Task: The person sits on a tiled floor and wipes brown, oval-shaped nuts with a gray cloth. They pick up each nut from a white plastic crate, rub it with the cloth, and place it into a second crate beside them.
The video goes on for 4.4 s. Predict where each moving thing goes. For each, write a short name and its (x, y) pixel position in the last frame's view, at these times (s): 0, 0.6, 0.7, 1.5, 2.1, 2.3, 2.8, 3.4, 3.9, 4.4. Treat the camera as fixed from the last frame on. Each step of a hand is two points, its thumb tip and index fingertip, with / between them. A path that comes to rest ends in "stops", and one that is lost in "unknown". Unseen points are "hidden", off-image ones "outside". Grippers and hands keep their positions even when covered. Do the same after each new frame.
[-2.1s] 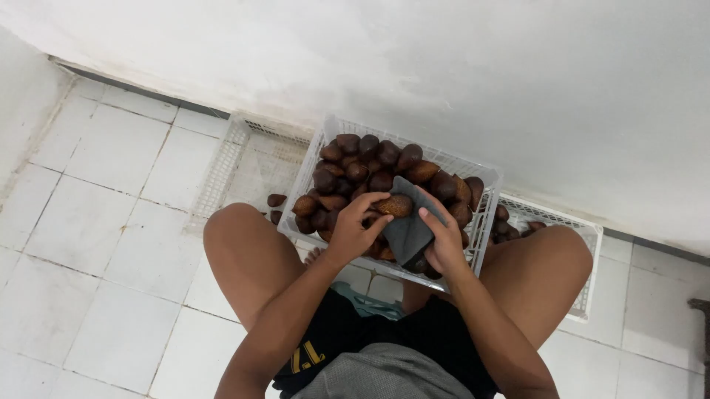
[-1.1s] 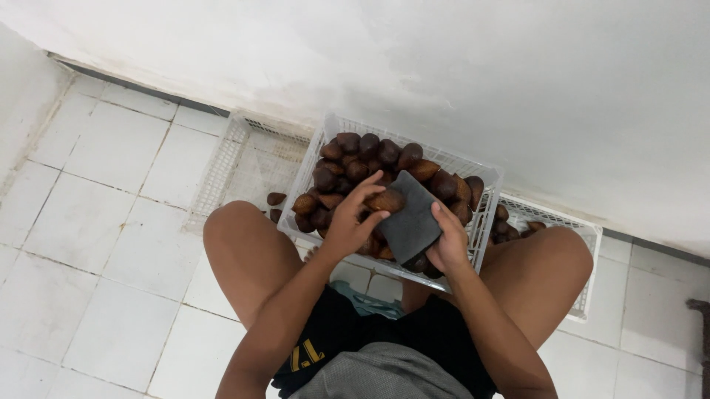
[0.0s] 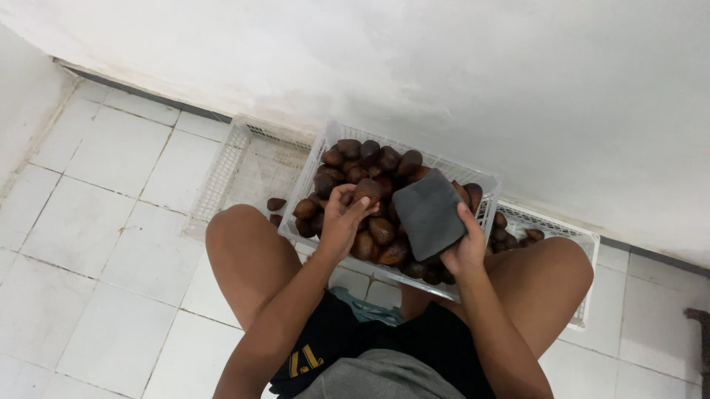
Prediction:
brown oval nut: (368, 193) (380, 204) (386, 210) (388, 213) (398, 228) (389, 215) (383, 206) stops
gray cloth: (429, 214) (437, 209) (427, 213) (424, 211) (411, 227) (419, 220) (430, 216) stops
left hand: (365, 199)/(358, 188) (382, 214)/(378, 188) (389, 220)/(385, 197) (391, 221)/(381, 202) (405, 235)/(401, 218) (397, 226)/(385, 204) (386, 216)/(375, 198) (384, 214)/(372, 197) (381, 210)/(374, 189) (381, 209)/(376, 190)
right hand: (462, 205)/(449, 197) (457, 209)/(459, 195) (442, 219)/(448, 196) (432, 224)/(435, 192) (421, 214)/(410, 195) (438, 209)/(429, 190) (461, 203)/(448, 188) (467, 204)/(449, 194) stops

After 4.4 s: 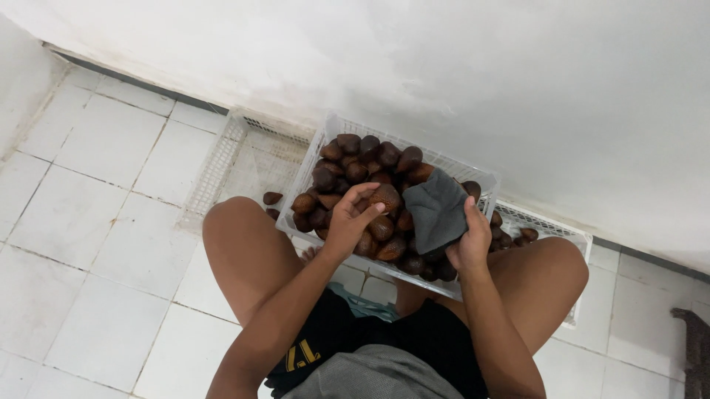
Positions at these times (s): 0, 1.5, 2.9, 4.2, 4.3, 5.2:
brown oval nut: (384, 199) (386, 203) (388, 207) (393, 212) (389, 220) (396, 214)
gray cloth: (436, 211) (434, 212) (430, 214) (414, 222) (405, 218) (416, 227)
left hand: (384, 204)/(378, 184) (387, 212)/(378, 186) (393, 219)/(386, 194) (396, 223)/(390, 197) (398, 226)/(389, 205) (400, 225)/(396, 201)
right hand: (474, 200)/(454, 193) (470, 199)/(449, 195) (465, 198)/(444, 191) (429, 216)/(424, 192) (402, 228)/(408, 197) (438, 207)/(423, 190)

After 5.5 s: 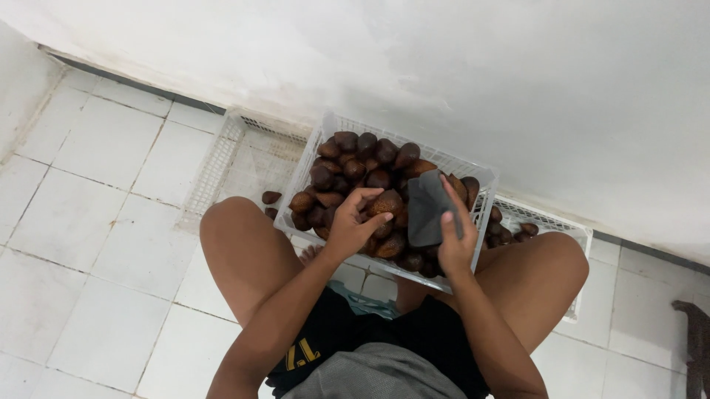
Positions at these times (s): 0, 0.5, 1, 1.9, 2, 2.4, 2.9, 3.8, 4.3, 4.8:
brown oval nut: (386, 204) (398, 226) (381, 218) (414, 238) (414, 236) (395, 213) (383, 205) (371, 195) stops
gray cloth: (429, 208) (414, 223) (400, 211) (429, 226) (440, 222) (458, 211) stops
left hand: (389, 213)/(381, 192) (407, 234)/(408, 213) (397, 223)/(393, 209) (417, 245)/(423, 227) (414, 244)/(420, 223) (399, 224)/(393, 200) (386, 215)/(385, 188) (367, 196)/(372, 174) (374, 203)/(374, 175) (383, 210)/(378, 176)
right hand: (450, 212)/(446, 183) (420, 208)/(408, 194) (395, 232)/(398, 201) (447, 205)/(435, 223) (470, 196)/(449, 214) (505, 196)/(475, 191) (502, 193)/(475, 189) (500, 192)/(473, 186) (503, 192)/(475, 188) (503, 192)/(476, 191)

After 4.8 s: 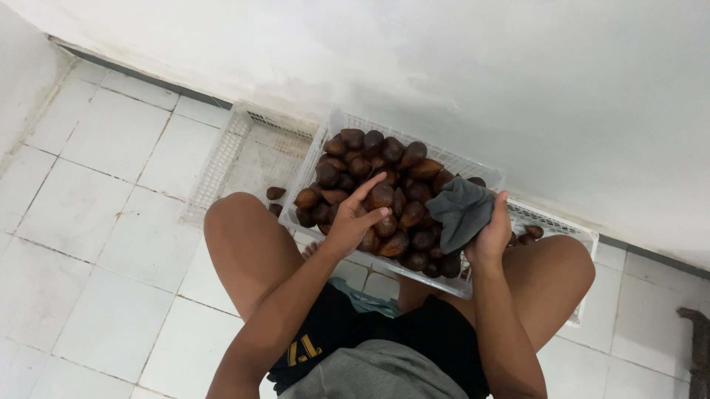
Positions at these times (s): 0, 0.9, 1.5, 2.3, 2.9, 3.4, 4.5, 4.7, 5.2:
brown oval nut: (379, 197) (379, 198) (375, 197) (400, 210) (401, 216) (391, 219) (384, 203) (376, 199) (383, 200)
gray cloth: (460, 212) (457, 213) (457, 213) (411, 224) (446, 206) (417, 220) (412, 210) (410, 214) (426, 213)
left hand: (387, 209)/(383, 175) (381, 207)/(384, 180) (375, 198)/(381, 179) (398, 218)/(395, 194) (398, 222)/(393, 206) (404, 220)/(403, 212) (380, 207)/(384, 188) (377, 201)/(381, 186) (375, 202)/(379, 180)
right hand: (509, 194)/(481, 193) (504, 193)/(479, 195) (504, 192)/(479, 194) (423, 228)/(423, 185) (442, 213)/(461, 187) (410, 225)/(412, 209) (404, 222)/(419, 189) (397, 234)/(414, 202) (413, 232)/(439, 206)

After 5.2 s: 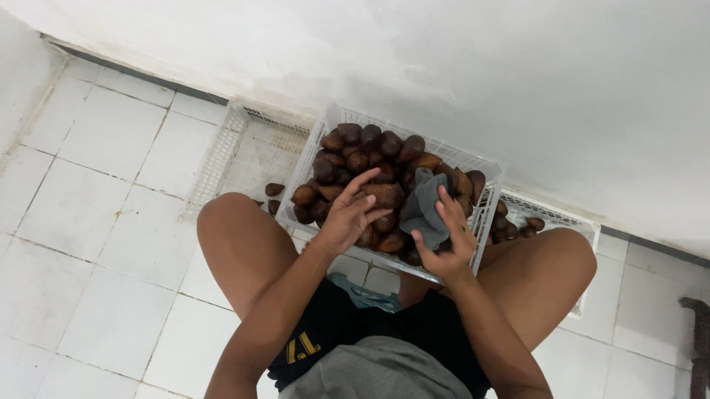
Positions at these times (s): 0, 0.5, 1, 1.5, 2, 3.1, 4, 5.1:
brown oval nut: (383, 195) (385, 205) (390, 198) (391, 197) (391, 197) (383, 191) (367, 195) (372, 194)
gray cloth: (426, 207) (408, 211) (437, 203) (440, 200) stops
left hand: (374, 197)/(379, 174) (388, 215)/(389, 191) (384, 205)/(389, 184) (382, 203)/(389, 183) (385, 203)/(388, 184) (373, 191)/(381, 183) (356, 184)/(377, 178) (365, 194)/(377, 181)
right hand: (414, 227)/(439, 200) (396, 233)/(417, 190) (456, 207)/(465, 180) (464, 204)/(460, 185) (474, 198)/(462, 192) (476, 190)/(463, 182) stops

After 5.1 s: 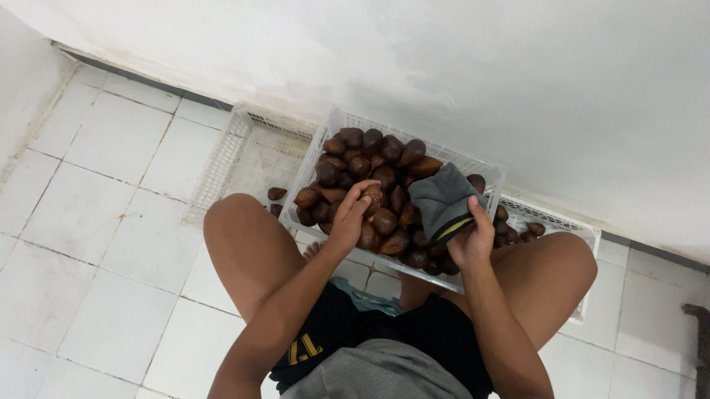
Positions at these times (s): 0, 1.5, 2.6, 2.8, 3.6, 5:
brown oval nut: (372, 196) (387, 203) (395, 219) (396, 218) (399, 215) (336, 201)
gray cloth: (444, 203) (434, 205) (418, 216) (408, 222) (429, 230) (434, 223)
left hand: (365, 196)/(377, 183) (391, 216)/(384, 189) (403, 231)/(396, 204) (405, 241)/(407, 220) (397, 222)/(406, 202) (336, 205)/(327, 185)
right hand: (474, 195)/(458, 188) (464, 207)/(456, 187) (413, 240)/(420, 199) (407, 227)/(412, 201) (454, 195)/(432, 200) (466, 193)/(443, 196)

